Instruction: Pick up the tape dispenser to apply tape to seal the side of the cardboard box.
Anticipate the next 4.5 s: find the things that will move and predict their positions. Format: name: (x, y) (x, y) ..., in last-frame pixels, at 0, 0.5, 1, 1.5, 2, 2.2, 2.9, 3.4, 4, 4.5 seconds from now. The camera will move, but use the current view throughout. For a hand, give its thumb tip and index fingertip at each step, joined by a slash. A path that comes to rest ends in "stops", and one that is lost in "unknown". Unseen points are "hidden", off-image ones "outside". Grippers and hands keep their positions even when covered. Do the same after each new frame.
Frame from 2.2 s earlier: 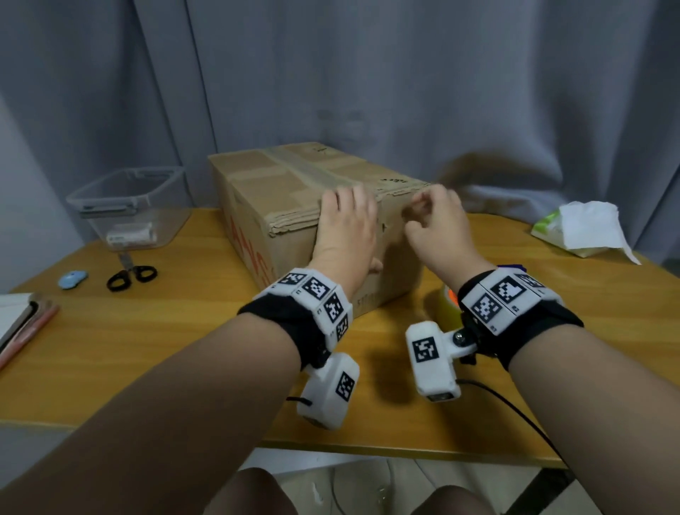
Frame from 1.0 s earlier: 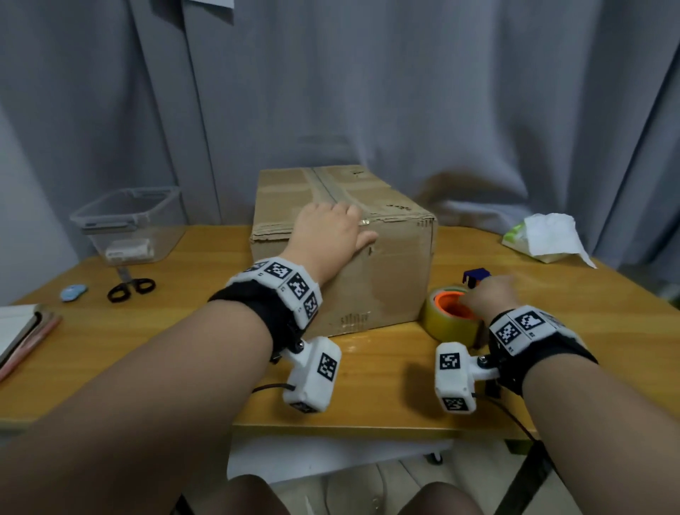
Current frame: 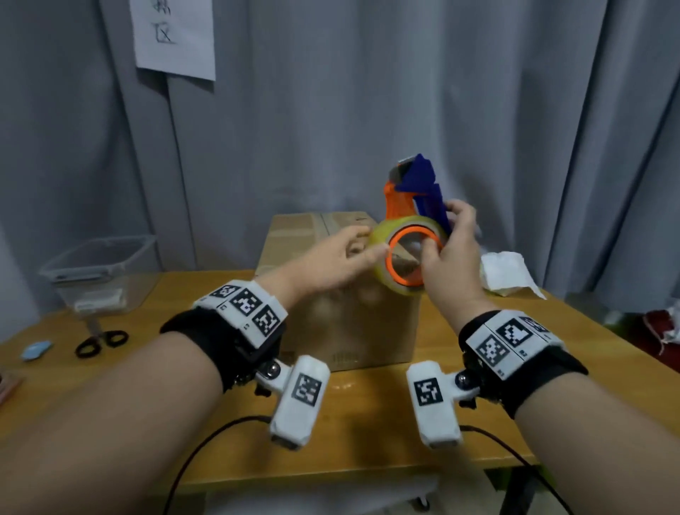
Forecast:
blue and orange tape dispenser with tape roll: (412, 226) (360, 207) (344, 204) (340, 227) (331, 247) (325, 251) (317, 247) (312, 249) (312, 256) (312, 261)
left hand: (380, 246)/(381, 239) (262, 144)/(317, 191) (306, 176)/(309, 189) (281, 215)/(284, 219) (235, 246)/(227, 255) (237, 247)/(229, 259) (222, 255)/(206, 278) (212, 255)/(190, 271) (247, 290)/(232, 305) (255, 297)/(252, 329)
right hand: (429, 237)/(440, 202) (369, 227)/(368, 167) (359, 225)/(349, 164) (365, 222)/(332, 166) (327, 228)/(291, 202) (319, 235)/(289, 211) (313, 240)/(288, 217) (304, 247)/(303, 220) (312, 242)/(308, 226) (317, 237)/(309, 224)

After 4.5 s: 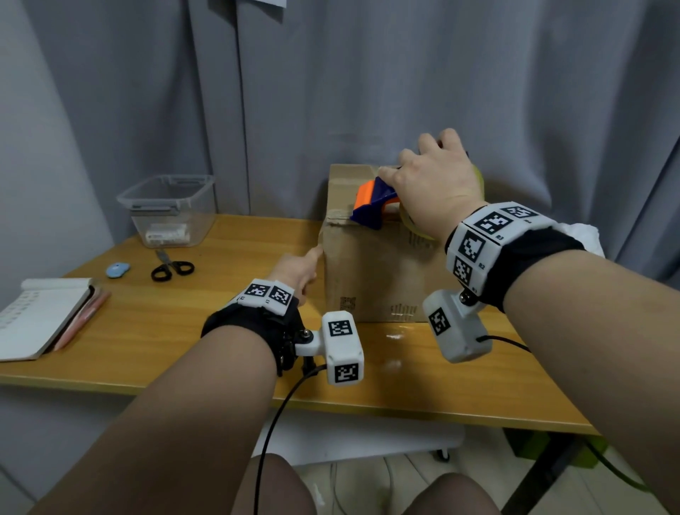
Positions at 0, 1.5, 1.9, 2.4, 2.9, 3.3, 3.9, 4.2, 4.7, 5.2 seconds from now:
brown cardboard box: (395, 245) (395, 245) (395, 245) (395, 245) (395, 245) (395, 245) (377, 235) (382, 239) (381, 238) (363, 238)
blue and orange tape dispenser with tape roll: (402, 204) (404, 202) (404, 203) (402, 203) (402, 203) (414, 202) (377, 187) (423, 188) (418, 200) (390, 183)
left hand: (322, 242)/(318, 272) (303, 203)/(317, 196) (334, 243)/(340, 205) (340, 235)/(341, 204) (338, 264)/(339, 204) (343, 224)/(351, 200) (319, 218)/(329, 193) (324, 219)/(328, 194) (354, 219)/(364, 192) (323, 217)/(334, 189)
right hand: (399, 183)/(389, 170) (393, 185)/(387, 169) (399, 184)/(386, 167) (399, 180)/(378, 169) (394, 182)/(378, 170) (408, 184)/(367, 161) (361, 171)/(325, 158) (421, 166)/(374, 162) (406, 178)/(367, 171) (366, 174)/(338, 161)

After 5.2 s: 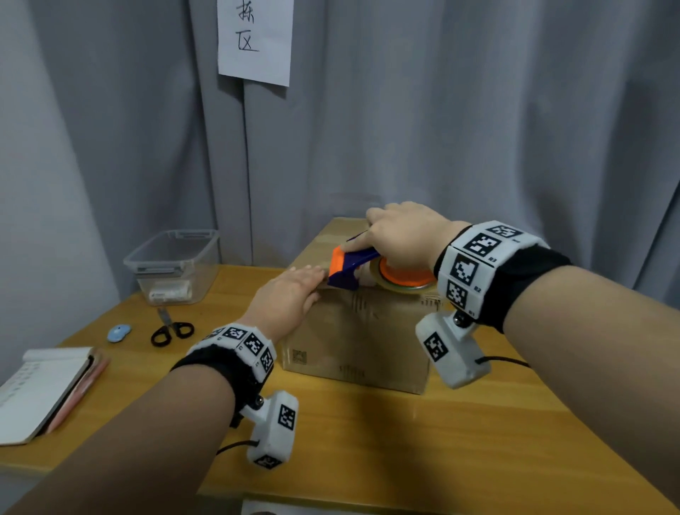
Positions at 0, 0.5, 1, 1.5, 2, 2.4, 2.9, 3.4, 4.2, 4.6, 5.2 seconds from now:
blue and orange tape dispenser with tape roll: (382, 268) (438, 291) (435, 300) (434, 298) (459, 294) (467, 302) (468, 308) (512, 305) (516, 314) (596, 345) (576, 366)
left hand: (320, 291)/(330, 263) (340, 305)/(346, 266) (323, 299)/(310, 262) (357, 301)/(361, 267) (356, 305)/(361, 270) (384, 326)/(382, 276) (371, 307)/(374, 270) (390, 304)/(393, 273) (413, 311)/(416, 279) (418, 310)/(416, 283) (443, 314)/(430, 284)
right hand: (359, 261)/(333, 245) (426, 261)/(382, 260) (432, 272)/(385, 261) (425, 271)/(382, 257) (438, 266)/(396, 251) (453, 269)/(404, 260) (460, 282)/(411, 261) (486, 272)/(435, 258) (490, 286)/(447, 261) (563, 323)/(523, 285) (547, 346)/(516, 310)

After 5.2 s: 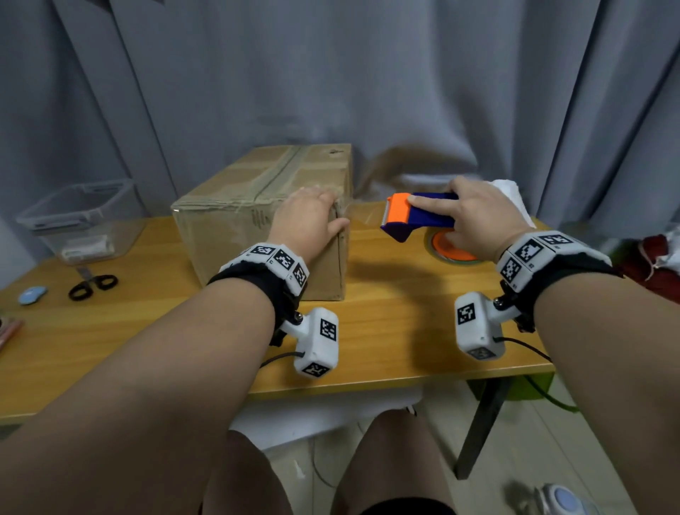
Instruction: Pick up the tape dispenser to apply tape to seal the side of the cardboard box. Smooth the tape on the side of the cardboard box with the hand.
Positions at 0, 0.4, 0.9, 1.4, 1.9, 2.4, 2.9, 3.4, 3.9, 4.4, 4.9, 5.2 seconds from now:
brown cardboard box: (270, 222) (273, 221) (271, 222) (266, 224) (266, 224) (267, 225) (288, 226) stops
blue and orange tape dispenser with tape roll: (435, 223) (486, 239) (418, 259) (414, 253) (382, 283) stops
left hand: (347, 215)/(336, 190) (347, 217)/(334, 186) (346, 216)/(335, 181) (352, 218)/(336, 182) (353, 220)/(337, 182) (271, 215)/(267, 179) (233, 228)/(230, 194) (220, 225)/(223, 200) (209, 208)/(231, 204) (238, 205)/(250, 194) (243, 215)/(251, 194) (230, 208)/(243, 191)
right hand: (444, 229)/(414, 200) (482, 249)/(454, 215) (421, 248)/(404, 240) (427, 256)/(426, 250) (408, 254)/(435, 230) (311, 225)/(310, 183) (332, 212)/(340, 186) (244, 214)/(248, 207) (250, 216)/(253, 222) (249, 198)/(259, 193) (247, 215)/(268, 196) (254, 203)/(263, 190)

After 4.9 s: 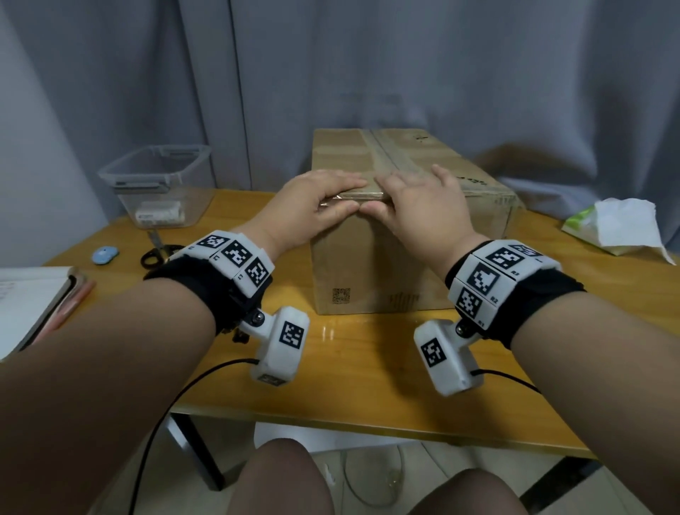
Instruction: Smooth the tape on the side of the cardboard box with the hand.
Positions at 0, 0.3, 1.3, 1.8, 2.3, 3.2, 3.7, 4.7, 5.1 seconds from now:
brown cardboard box: (405, 220) (405, 220) (384, 218) (383, 220) (385, 218) (381, 217) stops
left hand: (358, 203)/(367, 179) (343, 193)/(358, 174) (387, 176)/(352, 184) (387, 207)/(354, 187) (431, 185)/(395, 181) (460, 181)/(434, 183) (458, 196)/(443, 179) (491, 207)/(443, 184) (475, 203)/(441, 184)
right hand: (361, 204)/(381, 183) (373, 191)/(377, 176) (393, 177)/(394, 187) (389, 207)/(404, 189) (459, 152)/(465, 128) (467, 235)/(490, 209) (524, 233)/(520, 238) (496, 265)/(476, 240) (498, 217)/(489, 212)

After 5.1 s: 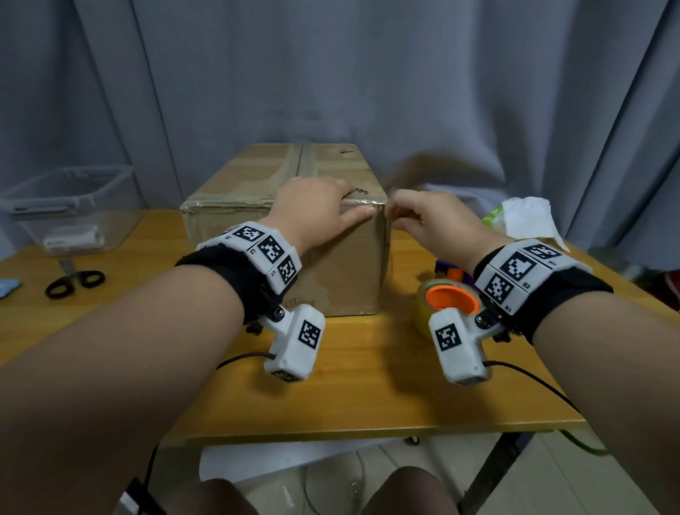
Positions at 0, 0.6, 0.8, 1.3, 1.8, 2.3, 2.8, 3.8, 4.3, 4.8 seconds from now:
brown cardboard box: (291, 227) (291, 227) (291, 227) (291, 227) (291, 227) (295, 230) (300, 240) (290, 232) (295, 217) (294, 215)
left hand: (373, 208)/(348, 192) (372, 208)/(349, 190) (372, 207)/(350, 193) (370, 204)/(354, 192) (361, 211)/(342, 207) (247, 206)/(241, 187) (225, 219)/(235, 201) (321, 219)/(324, 185) (195, 177)/(174, 161) (181, 169)/(168, 168)
right hand: (395, 219)/(387, 216) (376, 215)/(400, 209) (366, 245)/(388, 254) (369, 215)/(397, 220) (363, 231)/(367, 190) (381, 201)/(367, 192) (361, 192)/(382, 179) (359, 199)/(358, 198) (314, 177)/(319, 169) (283, 189)/(300, 176)

